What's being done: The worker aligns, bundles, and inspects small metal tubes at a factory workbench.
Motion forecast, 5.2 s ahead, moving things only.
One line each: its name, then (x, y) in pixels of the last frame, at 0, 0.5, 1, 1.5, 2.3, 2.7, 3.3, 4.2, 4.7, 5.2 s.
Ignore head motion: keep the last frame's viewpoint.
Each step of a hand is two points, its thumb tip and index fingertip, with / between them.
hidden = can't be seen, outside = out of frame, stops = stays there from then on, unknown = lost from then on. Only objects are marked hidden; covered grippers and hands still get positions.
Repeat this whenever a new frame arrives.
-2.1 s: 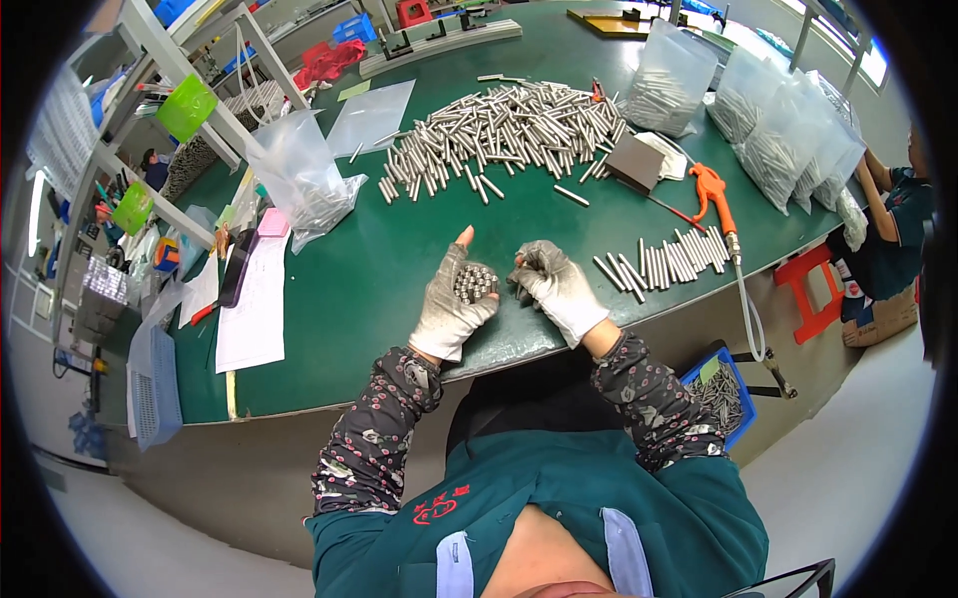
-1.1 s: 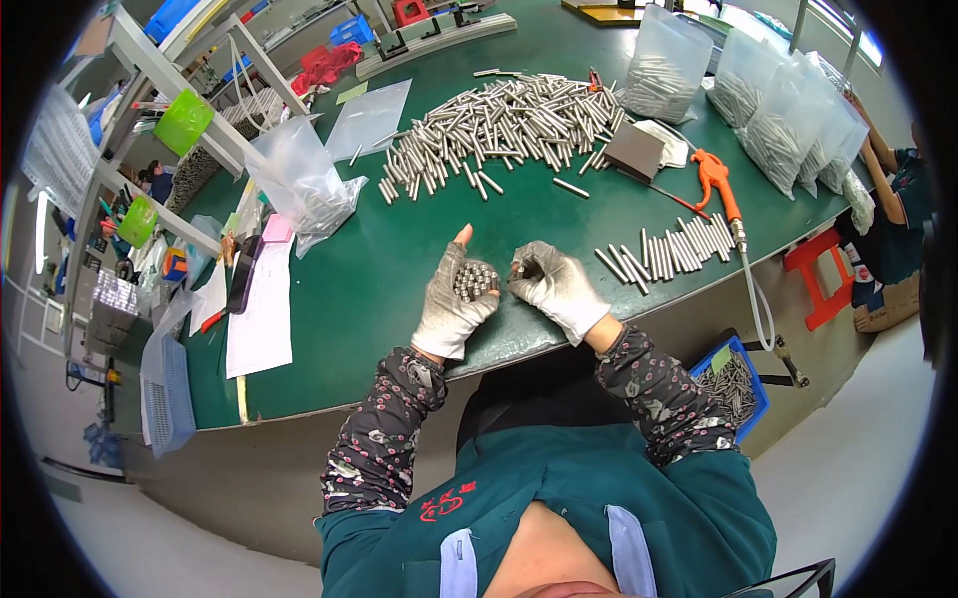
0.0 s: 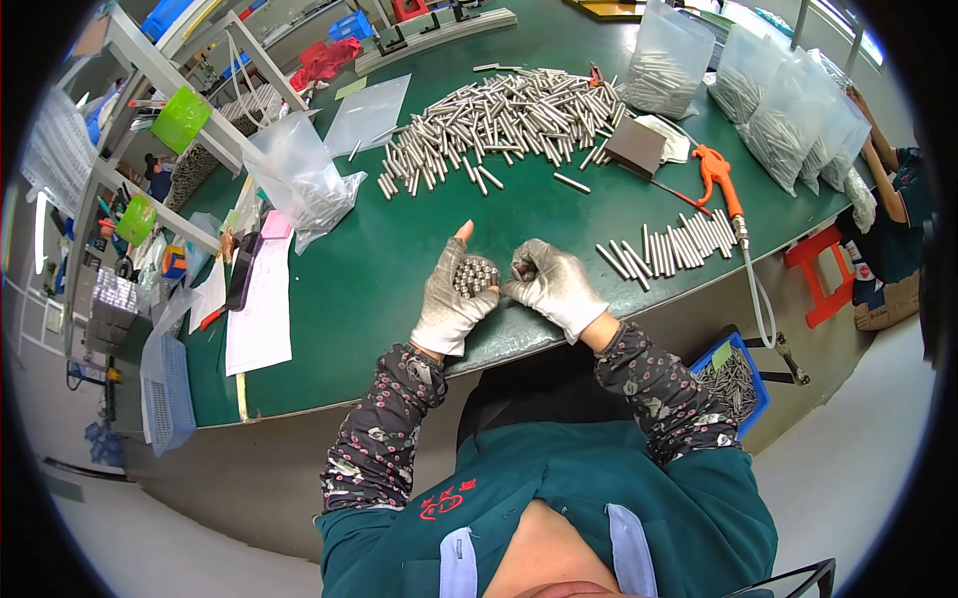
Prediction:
small metal tube: (516, 269) (514, 265) (508, 264) (507, 266) (510, 265) (603, 260) (618, 266) stops
small metal tube: hidden hidden hidden hidden hidden hidden hidden (493, 261) (494, 259) (583, 256)
right hand: (504, 288)/(521, 271) (510, 274)/(508, 256) (505, 276)/(509, 263) (502, 279)/(509, 266) (508, 279)/(515, 266) (605, 268)/(613, 261) (513, 275)/(510, 261) (498, 241)/(511, 242) (505, 250)/(508, 232) (586, 255)/(589, 252)

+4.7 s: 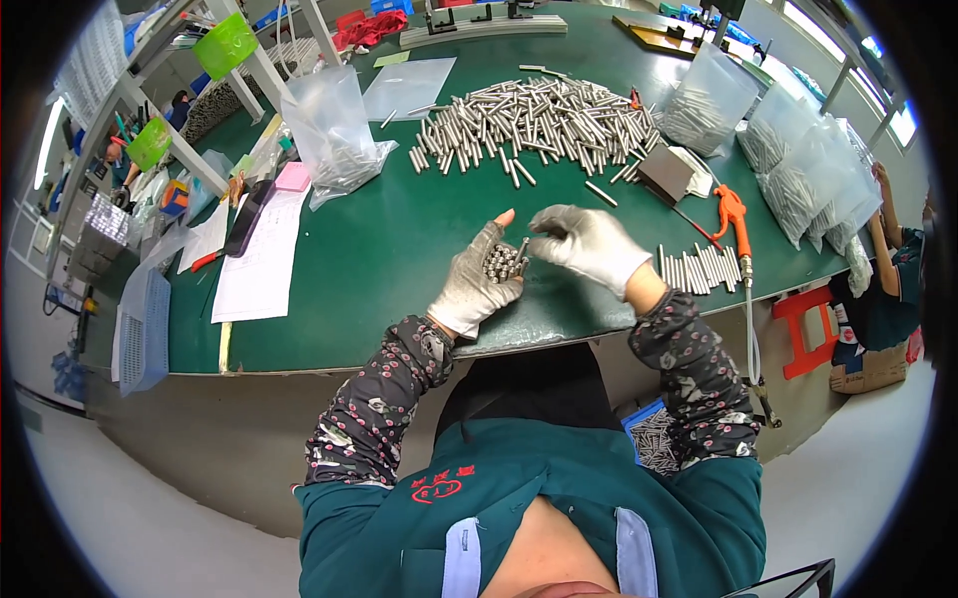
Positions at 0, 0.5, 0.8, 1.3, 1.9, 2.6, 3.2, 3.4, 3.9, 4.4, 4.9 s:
bundle of small metal tubes: (503, 263) (507, 263) (503, 264) (495, 268) (507, 264) (505, 265) (499, 277) (486, 273) (490, 264) stops
small metal tube: (522, 250) (601, 264) hidden hidden hidden (624, 272) stops
small metal tube: hidden hidden hidden (495, 263) (523, 239) hidden hidden hidden hidden (624, 283) (624, 283)
left hand: (522, 286)/(508, 215) (523, 286)/(511, 216) (525, 287)/(508, 216) (537, 283)/(503, 202) (528, 285)/(505, 207) (528, 292)/(485, 204) (516, 311)/(499, 243) (510, 304)/(502, 247) (513, 295)/(498, 233) (512, 298)/(503, 232) (511, 304)/(505, 228)
right hand: (534, 243)/(537, 227) (605, 265)/(607, 263) (530, 253)/(526, 248) (514, 266)/(513, 259) (530, 222)/(539, 219) (509, 279)/(504, 245) (505, 285)/(498, 253) (497, 282)/(489, 249) (496, 275)/(493, 242) stops

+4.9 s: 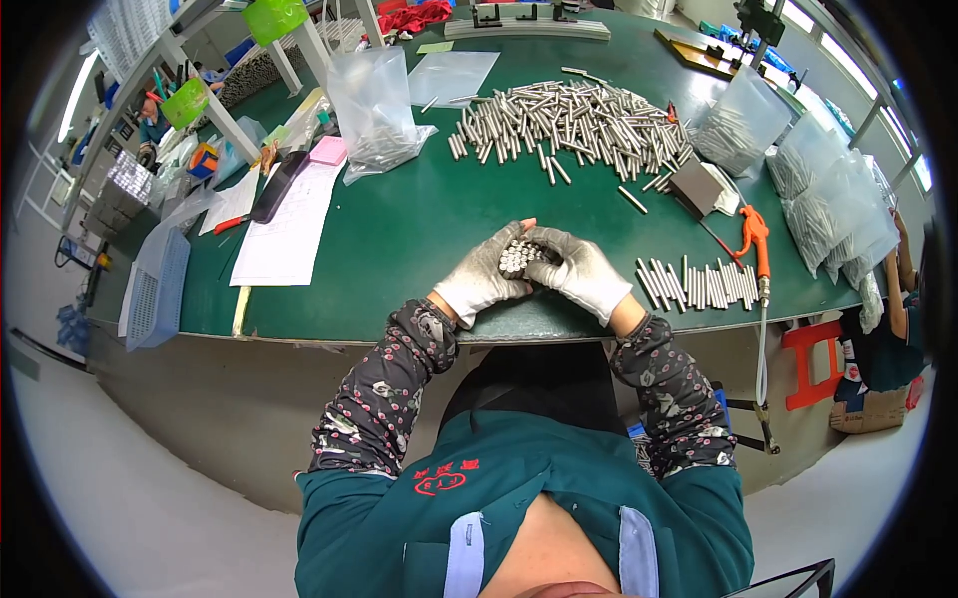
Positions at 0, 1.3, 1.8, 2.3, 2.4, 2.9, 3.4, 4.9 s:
small metal tube: hidden hidden hidden hidden hidden (543, 251) (598, 254) (635, 285)
left hand: (534, 297)/(535, 223) (543, 282)/(522, 204) (548, 281)/(524, 203) (547, 281)/(525, 204) (546, 283)/(524, 205) (537, 289)/(526, 212) (535, 294)/(520, 209) (533, 291)/(508, 204)
right hand: (525, 268)/(525, 238) (516, 269)/(514, 255) (522, 256)/(527, 248) (526, 250)/(529, 243) (519, 259)/(525, 251) (574, 228)/(577, 229) (603, 258)/(600, 249) (519, 272)/(521, 244)

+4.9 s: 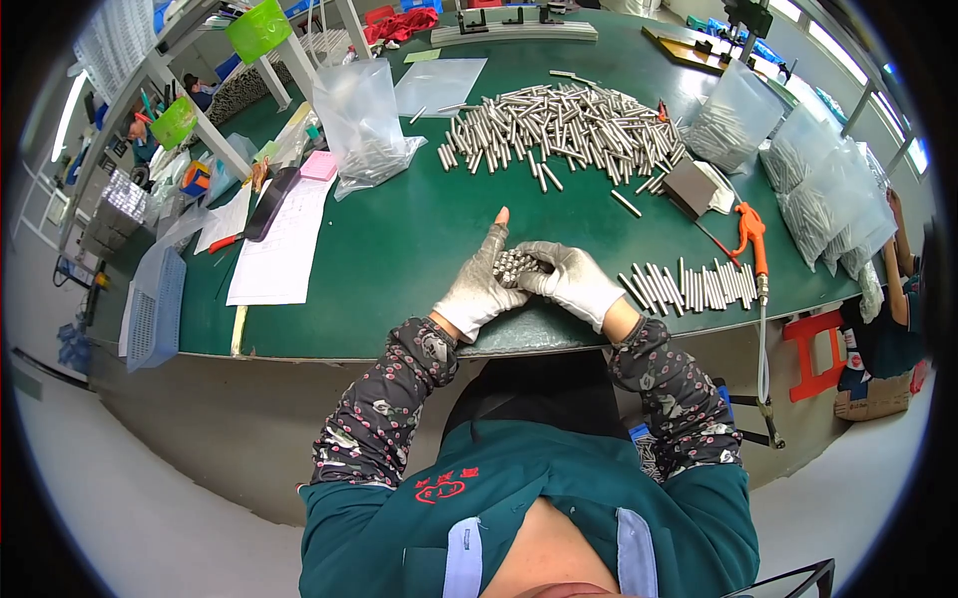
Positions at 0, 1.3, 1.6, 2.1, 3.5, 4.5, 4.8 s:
bundle of small metal tubes: (515, 268) (522, 278) (525, 279) stops
flat file with red handle: (717, 242) (717, 242) (685, 210) (551, 267) (548, 260) (575, 238) (569, 239)
left hand: (530, 301)/(503, 214) (529, 310)/(512, 222) (536, 312)/(526, 228) (539, 306)/(534, 237) (539, 314)/(526, 227) (538, 313)/(517, 223) (540, 313)/(517, 219)
right hand: (516, 283)/(517, 254) (718, 233)/(716, 230) (710, 225)/(699, 212) (568, 268)/(568, 267) (579, 249)/(579, 250) (582, 248)/(586, 247) (585, 245)/(584, 245)

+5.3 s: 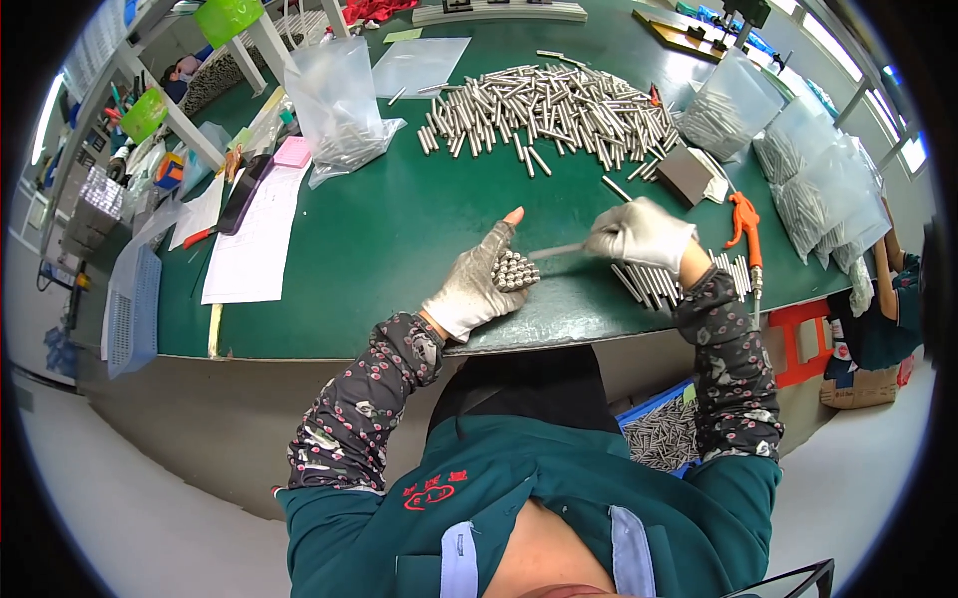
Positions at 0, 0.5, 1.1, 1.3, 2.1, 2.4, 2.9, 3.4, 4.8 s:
bundle of small metal tubes: (515, 271) (508, 271) (509, 272) (512, 273) (509, 272) (490, 265) (494, 274) (501, 273) (502, 278)
flat file with red handle: (576, 248) (538, 273) (544, 268) (567, 243) (564, 248) (542, 256) (539, 268) (539, 257) (535, 291)
left hand: (523, 302)/(515, 213) (520, 302)/(514, 217) (522, 303)/(518, 221) (521, 300)/(520, 218) (522, 302)/(519, 246) (513, 296)/(504, 242) (515, 303)/(509, 257) (520, 308)/(518, 260) (520, 313)/(519, 261)
right hand: (583, 250)/(583, 251) (566, 259)/(568, 255) (569, 255)/(569, 255) (577, 246)/(578, 246) (572, 249)/(572, 246) (555, 262)/(550, 260) (550, 271)/(547, 269) (553, 263)/(550, 256) (558, 284)/(557, 282)

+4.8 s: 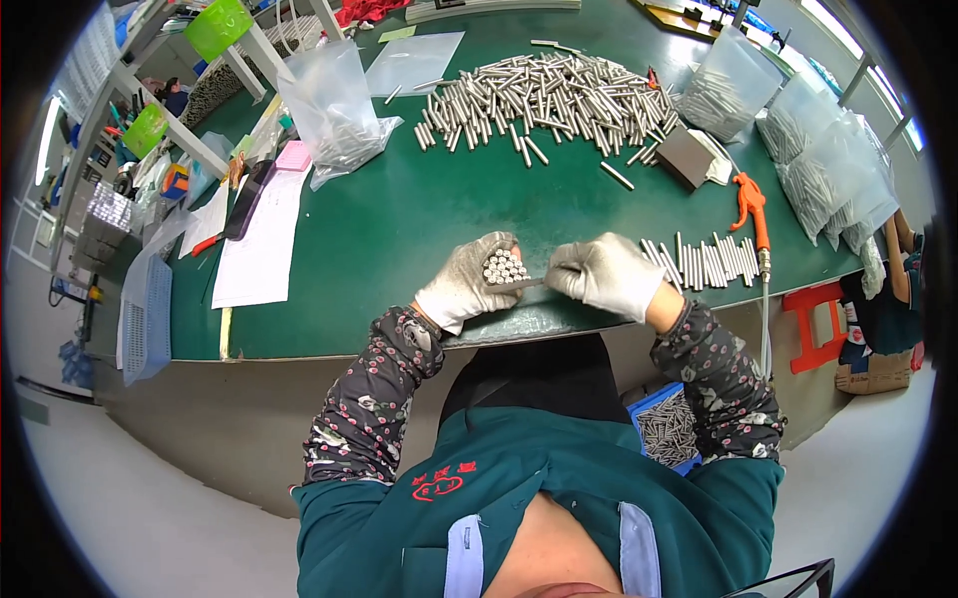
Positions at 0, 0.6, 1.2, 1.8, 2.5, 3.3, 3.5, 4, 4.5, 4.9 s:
bundle of small metal tubes: (504, 269) (507, 270) (511, 274) (510, 269) (510, 270) (507, 268) (512, 269) (513, 268) (532, 259) (511, 252)
flat file with red handle: (537, 281) (572, 250) (559, 244) (570, 228) (537, 256) (538, 267) (573, 232) (560, 224) (589, 241) (589, 241)
left hand: (524, 304)/(521, 251) (525, 299)/(521, 251) (526, 305)/(523, 249) (523, 304)/(520, 217) (524, 310)/(506, 205) (524, 307)/(509, 205) (525, 308)/(513, 206) (526, 308)/(516, 207) (549, 289)/(533, 201) (537, 285)/(514, 202)
right hand: (559, 273)/(560, 271) (584, 249)/(583, 248) (572, 240)/(569, 241) (577, 231)/(576, 232) (559, 240)/(559, 242) (562, 255)/(562, 250) (578, 238)/(579, 235) (575, 228)/(571, 216) (530, 277)/(528, 237) (515, 273)/(518, 234)

